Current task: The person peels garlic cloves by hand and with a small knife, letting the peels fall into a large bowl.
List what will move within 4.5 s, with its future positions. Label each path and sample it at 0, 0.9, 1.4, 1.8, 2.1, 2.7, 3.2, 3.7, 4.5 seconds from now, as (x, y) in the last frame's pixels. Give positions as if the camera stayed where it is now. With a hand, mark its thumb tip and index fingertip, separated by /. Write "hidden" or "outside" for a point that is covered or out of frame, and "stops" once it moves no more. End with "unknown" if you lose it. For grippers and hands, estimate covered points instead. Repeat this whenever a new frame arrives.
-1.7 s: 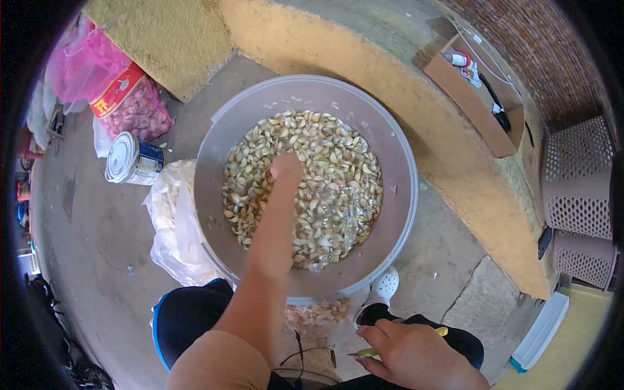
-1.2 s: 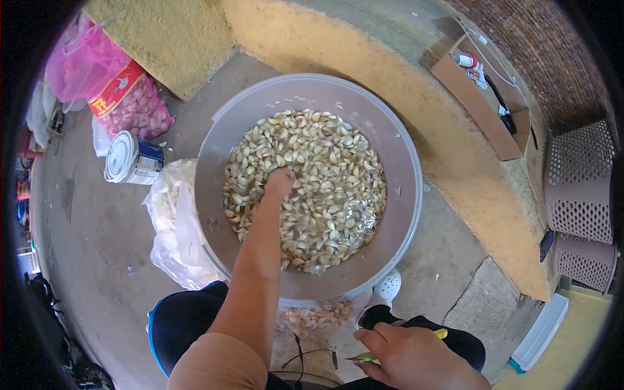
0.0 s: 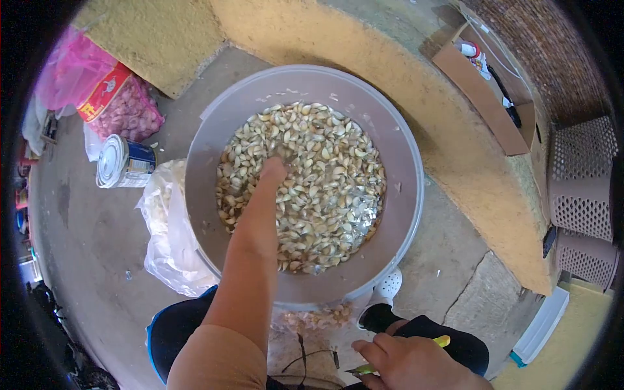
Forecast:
yellow-green utility knife: (402, 356) (439, 308) (403, 379) (390, 377) (382, 359) outside outside outside outside
garlic clove: hidden (397, 279) (351, 381) (123, 302) (128, 308) (137, 320) outside outside outside
left hand: (291, 168)/(281, 160) (421, 266)/(410, 242) outside/(330, 375) (136, 324)/(124, 303) (167, 307)/(161, 302) (121, 316)/(123, 308) outside outside outside
right hand: (374, 375)/(369, 351) (430, 283)/(425, 259) (380, 381)/(383, 349) (359, 375)/(354, 337) (349, 349)/(344, 320) (330, 387)/(328, 378) outside outside/(417, 387) outside

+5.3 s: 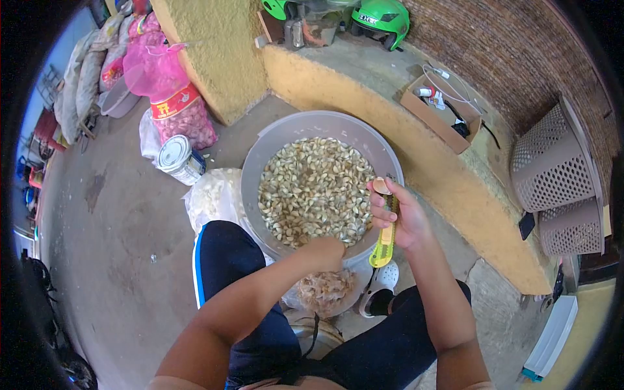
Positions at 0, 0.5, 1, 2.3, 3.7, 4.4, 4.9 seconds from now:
yellow-green utility knife: (386, 228) (383, 224) (384, 226) (388, 217) (378, 210) (378, 210) (378, 204)
garlic clove: (381, 186) (373, 186) (361, 185) (363, 195) (356, 197) (357, 206) (356, 195)
left hand: (335, 265)/(334, 259) (343, 251)/(342, 244) (357, 186)/(358, 182) (356, 191)/(367, 186) (353, 192)/(365, 192) (357, 199)/(360, 205) (355, 188)/(364, 188)
right hand: (390, 179)/(371, 187) (382, 179)/(364, 188) (374, 187)/(369, 195) (359, 205)/(371, 207) (354, 202)/(369, 209) (355, 210)/(375, 211) (358, 194)/(365, 203)

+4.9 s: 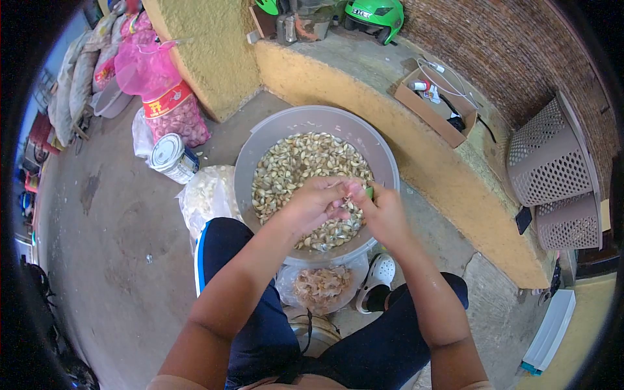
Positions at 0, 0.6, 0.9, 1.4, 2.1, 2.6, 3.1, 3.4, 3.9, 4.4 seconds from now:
yellow-green utility knife: (372, 200) (370, 201) (368, 206) (371, 208) (379, 227) (382, 222) (378, 221) (372, 219) (386, 220) (392, 219)
left hand: (349, 183)/(358, 183) (345, 176)/(359, 178) (345, 184)/(350, 186) (349, 188)/(353, 195) (358, 194)/(360, 185) (355, 196)/(359, 184) (352, 181)/(358, 176) (346, 179)/(356, 178) (352, 179)/(357, 173) (356, 197)/(355, 181)
right hand: (352, 190)/(359, 199) (345, 199)/(368, 195) (345, 210)/(367, 199) (347, 216)/(371, 207) (374, 182)/(359, 199) (362, 199)/(361, 203) (363, 194)/(367, 196) (358, 192)/(361, 195) (366, 191)/(367, 188) (370, 199)/(372, 198)

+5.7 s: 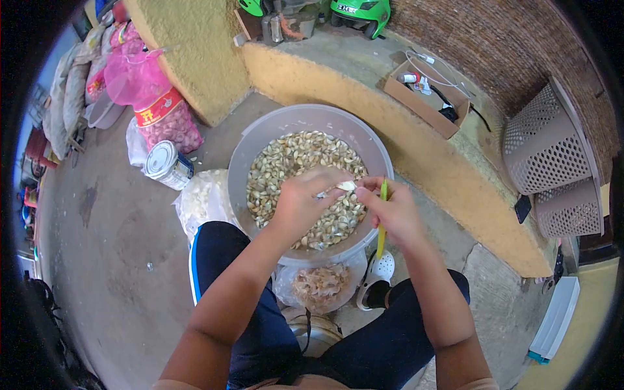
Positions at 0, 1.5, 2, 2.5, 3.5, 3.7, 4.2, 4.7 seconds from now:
yellow-green utility knife: (382, 217) (372, 224) (380, 203) (370, 203) (377, 220) stops
left hand: (342, 194)/(347, 178) (349, 193)/(349, 182) (347, 197)/(347, 189) (349, 193)/(346, 192) (349, 192)/(356, 184) (349, 184)/(347, 183) (342, 188)/(338, 186) (342, 182)/(337, 181)
right hand: (358, 192)/(358, 191) (361, 190)/(363, 195) (362, 202)/(366, 188) (354, 208)/(363, 188) (357, 190)/(353, 187) (358, 186)/(352, 185) (351, 193)/(352, 186) (354, 188)/(348, 181)

